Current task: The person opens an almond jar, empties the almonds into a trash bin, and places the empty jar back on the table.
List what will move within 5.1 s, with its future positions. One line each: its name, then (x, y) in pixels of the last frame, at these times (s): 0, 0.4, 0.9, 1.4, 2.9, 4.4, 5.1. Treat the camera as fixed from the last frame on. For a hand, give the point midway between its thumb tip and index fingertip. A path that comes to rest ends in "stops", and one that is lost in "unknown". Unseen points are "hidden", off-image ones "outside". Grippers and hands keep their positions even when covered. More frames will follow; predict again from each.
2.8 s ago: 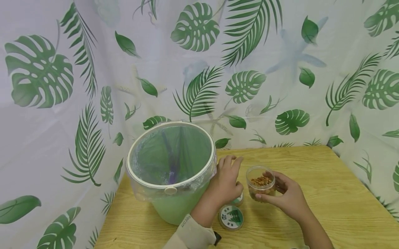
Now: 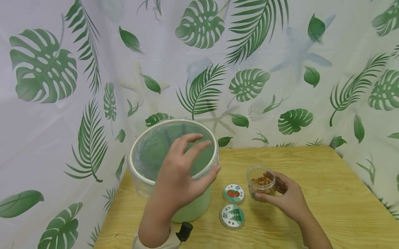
clear plastic almond jar: (261, 183) (262, 182) (262, 182) (262, 181) (261, 178) (252, 155) (242, 144)
left hand: (220, 153) (208, 150) (194, 150) (185, 153) (176, 156) unknown
right hand: (262, 177) (262, 177) (263, 176) (262, 175) (261, 172) (252, 151) (244, 143)

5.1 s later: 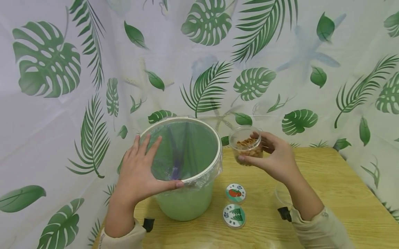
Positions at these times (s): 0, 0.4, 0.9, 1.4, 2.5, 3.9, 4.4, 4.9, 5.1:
clear plastic almond jar: (247, 145) (242, 140) (236, 132) (233, 128) (225, 122) (212, 123) (210, 121) stops
right hand: (248, 144) (243, 140) (237, 134) (233, 130) (228, 123) (218, 124) (216, 121) stops

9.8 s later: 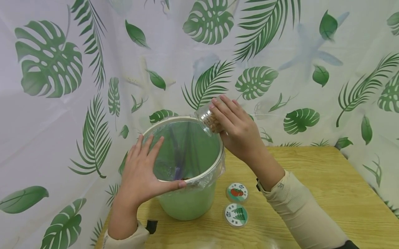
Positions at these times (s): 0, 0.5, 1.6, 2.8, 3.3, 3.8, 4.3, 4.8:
clear plastic almond jar: (211, 117) (212, 117) (211, 118) (209, 121) (206, 123) stops
right hand: (220, 115) (221, 114) (218, 114) (217, 117) (214, 119) (214, 119) (213, 124) (211, 128)

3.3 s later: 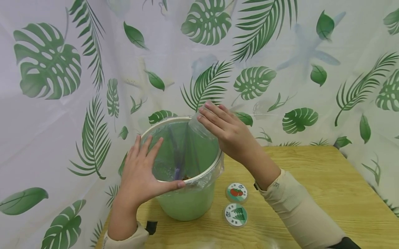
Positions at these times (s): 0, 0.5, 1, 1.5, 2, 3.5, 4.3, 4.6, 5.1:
clear plastic almond jar: (204, 123) (206, 123) (206, 124) (206, 125) (207, 125) (211, 121) (232, 120) (248, 125) (255, 135)
right hand: (213, 119) (213, 120) (212, 124) (210, 128) (212, 127) (218, 122) (241, 119) (254, 126) (256, 133)

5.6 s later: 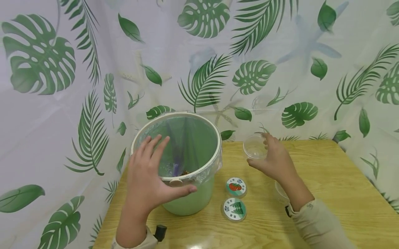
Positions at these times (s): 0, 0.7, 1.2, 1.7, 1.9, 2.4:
clear plastic almond jar: (256, 150) (259, 163) (260, 167) (260, 170) stops
left hand: (191, 158) (205, 168) (214, 171) (223, 174) (225, 176) (230, 176)
right hand: (256, 145) (260, 159) (260, 164) (261, 167) stops

